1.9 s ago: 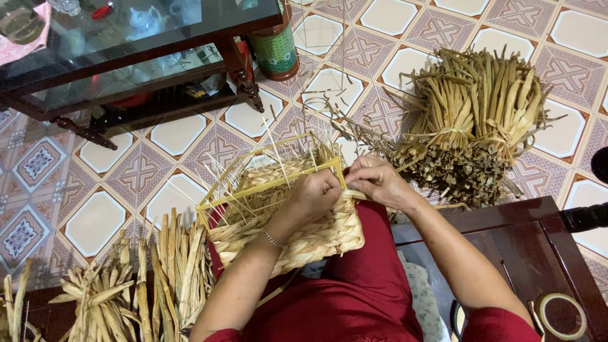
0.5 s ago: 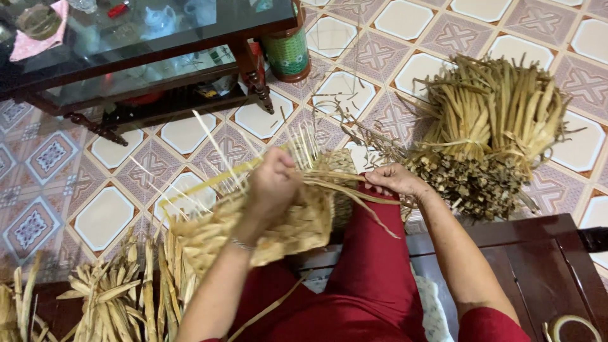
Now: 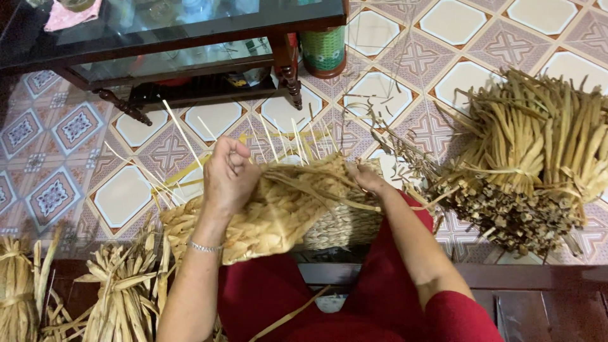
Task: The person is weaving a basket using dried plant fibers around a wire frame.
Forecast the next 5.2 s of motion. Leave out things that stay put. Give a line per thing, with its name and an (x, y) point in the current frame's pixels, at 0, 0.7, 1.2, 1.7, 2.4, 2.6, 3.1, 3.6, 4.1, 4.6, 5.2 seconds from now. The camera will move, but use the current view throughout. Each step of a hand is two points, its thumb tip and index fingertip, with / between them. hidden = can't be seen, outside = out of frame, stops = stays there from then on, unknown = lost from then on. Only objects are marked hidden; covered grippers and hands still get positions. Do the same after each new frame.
woven basket with yellow wire frame: (275, 207) (304, 198) (317, 207) (320, 218) (314, 215) stops
left hand: (252, 165)/(245, 157) (209, 194)/(195, 190) (222, 214)/(221, 207) (232, 224)/(239, 222) (253, 223)/(249, 224) (247, 218)/(249, 210) (238, 214)/(236, 185) (251, 213)/(261, 210) (268, 238)/(261, 231) (258, 221)/(257, 209) (256, 214)/(252, 208)
right hand: (347, 163)/(357, 164) (393, 151)/(407, 146) (389, 204)/(412, 185) (288, 230)/(284, 220) (276, 199)/(288, 207) (279, 200)/(287, 203) (267, 224)/(274, 214) (270, 239)/(265, 235) (278, 213)/(281, 211) (283, 202)/(291, 205) (268, 222)/(282, 224)

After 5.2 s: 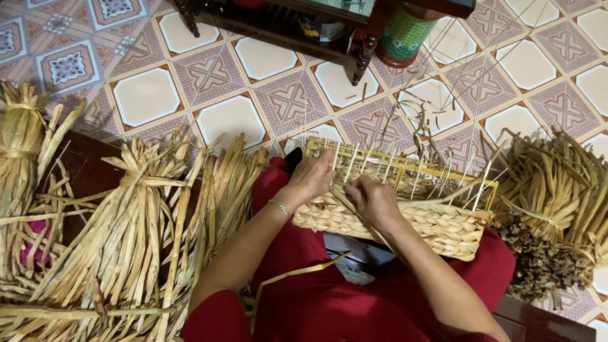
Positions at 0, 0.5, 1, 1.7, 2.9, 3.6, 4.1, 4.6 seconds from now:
left hand: (330, 174)/(329, 167) (333, 178)/(339, 181) (350, 187)/(349, 182) (343, 171)/(347, 142) (359, 190)/(356, 185) (348, 169)/(366, 155) (360, 204)/(366, 197) (361, 189)/(369, 188)
right hand: (347, 186)/(353, 193) (385, 187)/(382, 186) (382, 173)/(387, 179) (371, 191)/(373, 197) (371, 189)/(382, 181) (367, 209)/(380, 200) (408, 193)/(397, 186) (379, 186)/(390, 191)

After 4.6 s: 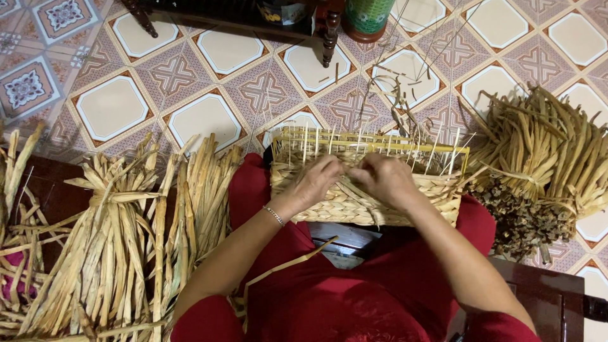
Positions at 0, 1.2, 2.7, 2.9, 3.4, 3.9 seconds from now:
woven basket with yellow wire frame: (368, 181) (354, 173) (364, 190) stops
long dried fiber strand: hidden hidden (553, 129) (456, 202) (450, 203) (442, 207)
left hand: (335, 175)/(341, 174) (225, 165)/(221, 161) (332, 178)/(331, 174) (334, 182)/(334, 182) (334, 186)/(333, 189) (330, 173)/(337, 158)
right hand: (350, 170)/(363, 174) (377, 191)/(389, 182) (511, 139)/(525, 134) (379, 178)/(381, 179) (346, 180)/(359, 180) (400, 207)/(404, 191)

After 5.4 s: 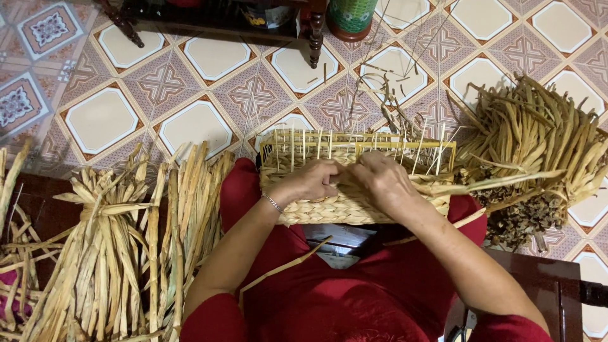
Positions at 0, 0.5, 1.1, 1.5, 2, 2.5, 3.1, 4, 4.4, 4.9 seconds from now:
long dried fiber strand: (456, 187) (448, 228) (436, 220) (425, 217) (464, 184) (405, 111) (416, 131) (425, 118) (419, 131) (237, 62)
left hand: (339, 197)/(346, 180) (344, 178)/(341, 178) (342, 166)/(343, 148) (332, 171)/(351, 163) (351, 184)/(353, 183) (347, 163)/(343, 159) (360, 179)/(348, 192) (398, 96)/(398, 92) (391, 127)/(376, 126) (252, 63)/(259, 62)
right hand: (350, 169)/(350, 164) (356, 172)/(370, 175) (410, 193)/(411, 198) (445, 197)/(462, 187) (426, 175)/(427, 175) (364, 169)/(361, 163) (359, 166)/(353, 157) (361, 170)/(357, 162) (357, 166)/(348, 161) (366, 164)/(358, 163)

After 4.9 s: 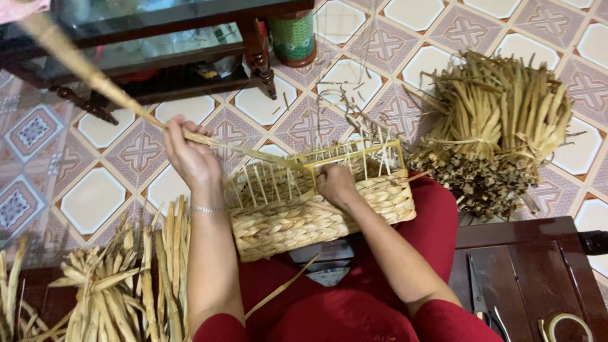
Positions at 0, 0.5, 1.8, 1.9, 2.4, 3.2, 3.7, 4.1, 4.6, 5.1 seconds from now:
long dried fiber strand: (161, 125) (229, 269) (228, 183) (227, 181) (230, 179) (238, 177) (254, 194) (248, 181) (294, 178) (315, 178)
left hand: (176, 122)/(184, 119) (292, 222)/(292, 221) (297, 193)/(287, 170) (298, 193)/(293, 175) (302, 188)/(290, 173) (287, 180)/(293, 185) (304, 192)/(307, 198) (305, 191)/(306, 189) (300, 193)/(303, 204) (305, 192)/(303, 188)
right hand: (326, 179)/(320, 180) (313, 177)/(314, 174) (322, 176)/(320, 178) (323, 173)/(320, 177) (322, 188)/(314, 181) (324, 187)/(326, 189) (352, 198)/(346, 196) (384, 194)/(377, 198) (397, 181)/(399, 181) (356, 184)/(370, 191)

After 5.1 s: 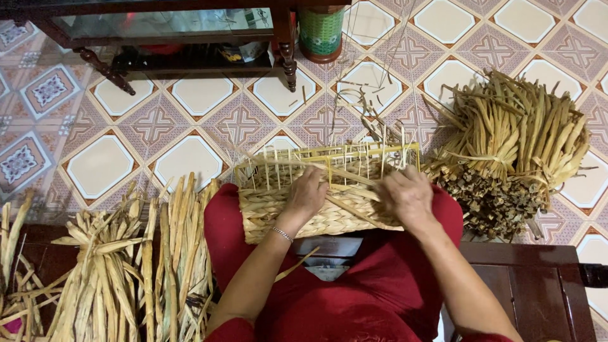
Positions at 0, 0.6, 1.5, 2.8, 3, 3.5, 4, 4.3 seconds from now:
long dried fiber strand: (337, 172) (415, 167) (407, 199) (390, 188) (389, 198) (386, 201) (397, 198) (401, 198)
left hand: (325, 184)/(324, 180) (325, 178)/(320, 194) (348, 174)/(338, 183) (337, 199)/(335, 196) (361, 203)/(342, 196) (345, 187)/(339, 182) (338, 184)/(334, 182) (338, 171)/(340, 170)
right hand: (377, 183)/(390, 192) (476, 195)/(498, 188) (411, 207)/(414, 200) (352, 178)/(358, 181) (356, 174)/(355, 180) (361, 181)/(363, 173) (348, 178)/(359, 179) (367, 187)/(375, 187)

